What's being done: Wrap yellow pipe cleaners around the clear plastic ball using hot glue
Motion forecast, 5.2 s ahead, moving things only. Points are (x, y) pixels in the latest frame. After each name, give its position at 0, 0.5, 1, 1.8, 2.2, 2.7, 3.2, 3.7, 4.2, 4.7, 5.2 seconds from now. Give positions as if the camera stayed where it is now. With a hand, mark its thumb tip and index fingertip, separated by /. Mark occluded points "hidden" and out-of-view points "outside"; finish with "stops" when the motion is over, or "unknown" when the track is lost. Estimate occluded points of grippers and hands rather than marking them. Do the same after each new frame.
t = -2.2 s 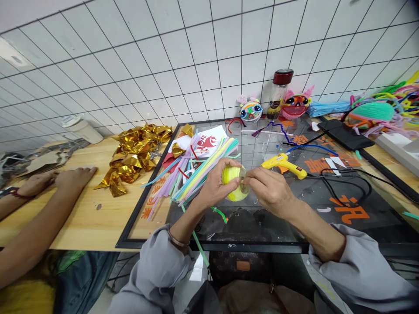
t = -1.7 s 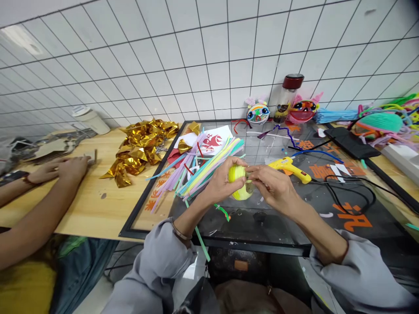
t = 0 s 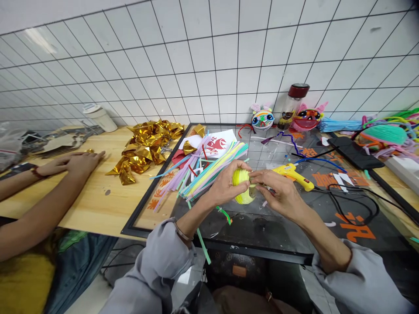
right hand: (257, 186)/(249, 186) (258, 186)/(249, 187) (257, 186)/(249, 186) (254, 187)/(250, 187) (253, 187)/(250, 186) (252, 188)/(249, 184) (253, 187)/(249, 185) (253, 188)/(248, 185) (252, 188)/(248, 185) (253, 188)/(248, 182) (257, 184)/(249, 176)

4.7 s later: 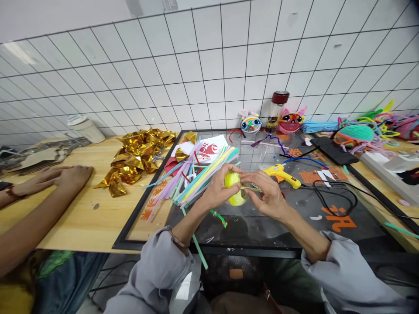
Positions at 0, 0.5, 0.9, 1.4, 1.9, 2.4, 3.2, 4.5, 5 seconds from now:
left hand: (239, 185)/(239, 174) (239, 185)/(239, 174) (239, 186)/(239, 172) (238, 185)/(239, 171) (239, 185)/(238, 170) (238, 185)/(238, 170) (239, 185)/(239, 170) (239, 183)/(239, 179) (248, 211)/(241, 179)
right hand: (245, 190)/(240, 184) (248, 185)/(241, 178) (246, 185)/(238, 179) (244, 187)/(236, 181) (247, 182)/(240, 173) (253, 177)/(247, 166) (249, 186)/(243, 173) (247, 188)/(242, 190) (248, 187)/(243, 189)

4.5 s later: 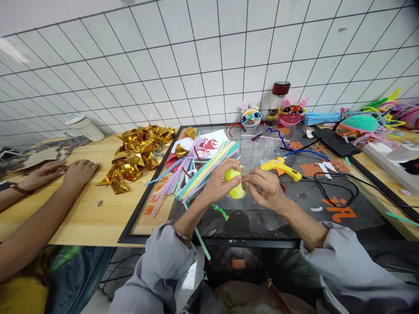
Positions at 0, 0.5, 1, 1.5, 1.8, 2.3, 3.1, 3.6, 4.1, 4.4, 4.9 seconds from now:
yellow pipe cleaner: (244, 181) (244, 178) (248, 179) (244, 175) (244, 174) (245, 175) (244, 174) (244, 174) (245, 175) (247, 175) (260, 181)
left hand: (240, 177)/(240, 173) (248, 204)/(241, 173) (245, 194)/(240, 170) (245, 193)/(240, 170) (245, 193)/(241, 171) (247, 193)/(244, 171) (247, 193)/(238, 173) (247, 193)/(240, 171) (247, 192)/(244, 173) (250, 202)/(245, 172) (244, 194)/(241, 172)
right hand: (247, 181)/(242, 183) (248, 180)/(243, 182) (249, 181)/(244, 179) (251, 180)/(245, 179) (251, 180)/(244, 180) (251, 178)/(244, 179) (252, 179)/(244, 178) (252, 178)/(243, 178) (252, 177)/(244, 178) (252, 177)/(244, 178) (260, 166)/(253, 167)

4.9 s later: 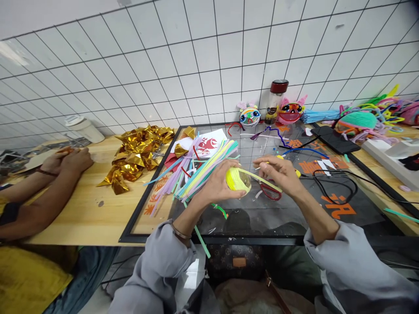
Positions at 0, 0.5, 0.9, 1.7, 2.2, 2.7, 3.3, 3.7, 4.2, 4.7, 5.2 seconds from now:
clear plastic ball wrapped in yellow pipe cleaners: (238, 181) (232, 173) (231, 174) (236, 176) stops
yellow hot glue gun: (281, 160) (275, 163) (274, 163) (265, 155) stops
yellow pipe cleaner: (259, 179) (247, 155) (246, 155) (255, 161) (257, 164) (257, 163) (258, 165) (259, 168) (257, 171) (259, 164) (259, 169)
left hand: (243, 193)/(240, 170) (237, 180)/(226, 161) (237, 179)/(226, 162) (243, 186)/(233, 164) (243, 187)/(234, 165) (243, 188)/(235, 164) stops
right hand: (259, 165)/(252, 165) (279, 163)/(284, 160) (275, 168)/(280, 166) (261, 164)/(269, 159) (264, 164)/(270, 158) stops

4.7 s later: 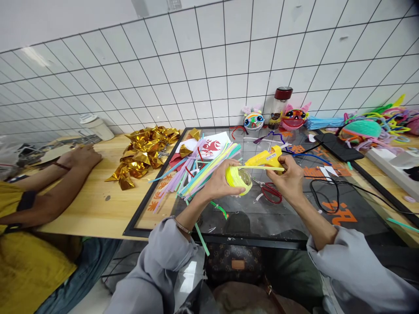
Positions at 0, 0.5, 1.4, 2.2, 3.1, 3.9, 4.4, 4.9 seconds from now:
yellow hot glue gun: (268, 158) (268, 158) (268, 159) (268, 158) (268, 159) (268, 160) (275, 161) (273, 169)
yellow pipe cleaner: (261, 167) (261, 172) (258, 174) (262, 170) (260, 175) (259, 176) (260, 171) (264, 174)
right hand: (268, 169)/(274, 163) (267, 168)/(275, 163) (268, 168)/(275, 165) (267, 168)/(275, 164) (269, 168)/(275, 164) (268, 169)/(275, 165) (273, 168)/(280, 165) (279, 160)/(280, 160)

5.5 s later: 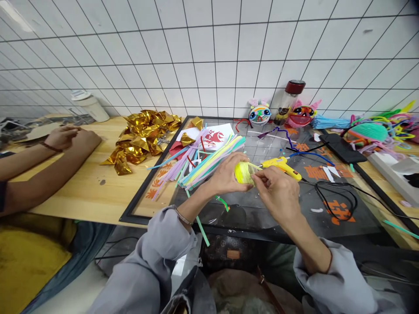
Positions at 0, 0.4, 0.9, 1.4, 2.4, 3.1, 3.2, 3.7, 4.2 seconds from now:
yellow pipe cleaner: (256, 167) (259, 168) (258, 167) (256, 167) (256, 167) (253, 170) (252, 170) (248, 172) (246, 172)
right hand: (254, 174)/(253, 180) (254, 175)/(251, 180) (253, 175)/(253, 181) (253, 175)/(253, 180) (254, 174)/(253, 182) (263, 178)/(253, 174) (262, 178)/(251, 175) stops

